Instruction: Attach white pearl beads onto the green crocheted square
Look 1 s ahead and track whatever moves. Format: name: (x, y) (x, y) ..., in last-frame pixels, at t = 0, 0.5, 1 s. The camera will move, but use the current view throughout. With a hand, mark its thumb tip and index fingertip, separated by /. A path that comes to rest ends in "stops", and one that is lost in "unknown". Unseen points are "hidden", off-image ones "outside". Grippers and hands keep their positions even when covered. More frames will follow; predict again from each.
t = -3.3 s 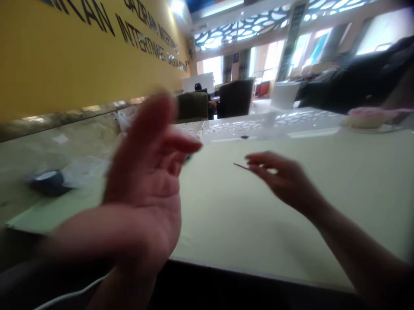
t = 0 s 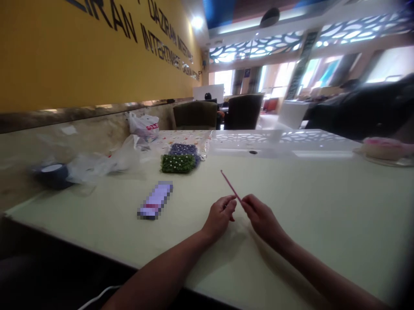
pink crochet hook: (234, 191) (196, 172) (167, 157)
right hand: (243, 200)/(244, 207) (223, 216)/(220, 217) (225, 213)/(222, 208)

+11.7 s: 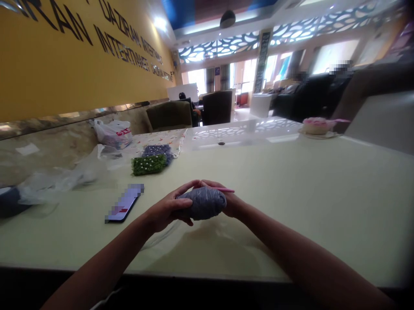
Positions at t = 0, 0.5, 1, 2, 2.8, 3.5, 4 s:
pink crochet hook: (220, 189) (235, 175) (263, 164) (163, 232) (152, 242) (158, 223) (142, 237)
gray ribbon yarn skein: (202, 203) (144, 205) (84, 231) (87, 302) (122, 249) (118, 240) (97, 241)
left hand: (193, 202)/(200, 183) (136, 208)/(142, 204) (70, 238)/(88, 224) (62, 303)/(99, 267) (80, 244)/(119, 217) (105, 243)/(127, 228) (72, 244)/(107, 228)
right hand: (203, 182)/(201, 194) (216, 167)/(219, 173) (256, 155)/(259, 159) (140, 231)/(150, 236) (124, 259)/(134, 232) (139, 215)/(139, 218) (120, 237)/(119, 237)

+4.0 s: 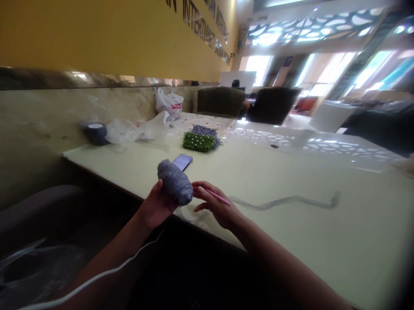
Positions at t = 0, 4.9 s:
pink crochet hook: (215, 195) (320, 309)
left hand: (163, 177)/(179, 177) (200, 159)/(206, 151)
right hand: (200, 187)/(192, 187) (268, 215)/(259, 204)

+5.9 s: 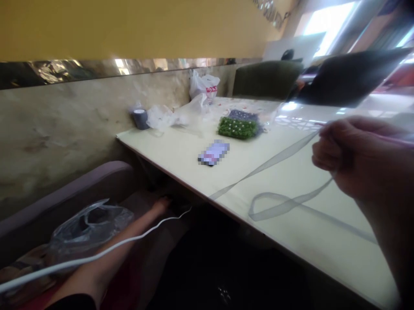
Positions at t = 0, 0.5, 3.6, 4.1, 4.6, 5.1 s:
pink crochet hook: outside outside outside outside (407, 184) (293, 139)
right hand: (322, 124)/(330, 133) (349, 139)/(353, 150) (406, 110)/(402, 130) (400, 141)/(400, 149) (401, 172)/(404, 180) (278, 129)/(264, 139)

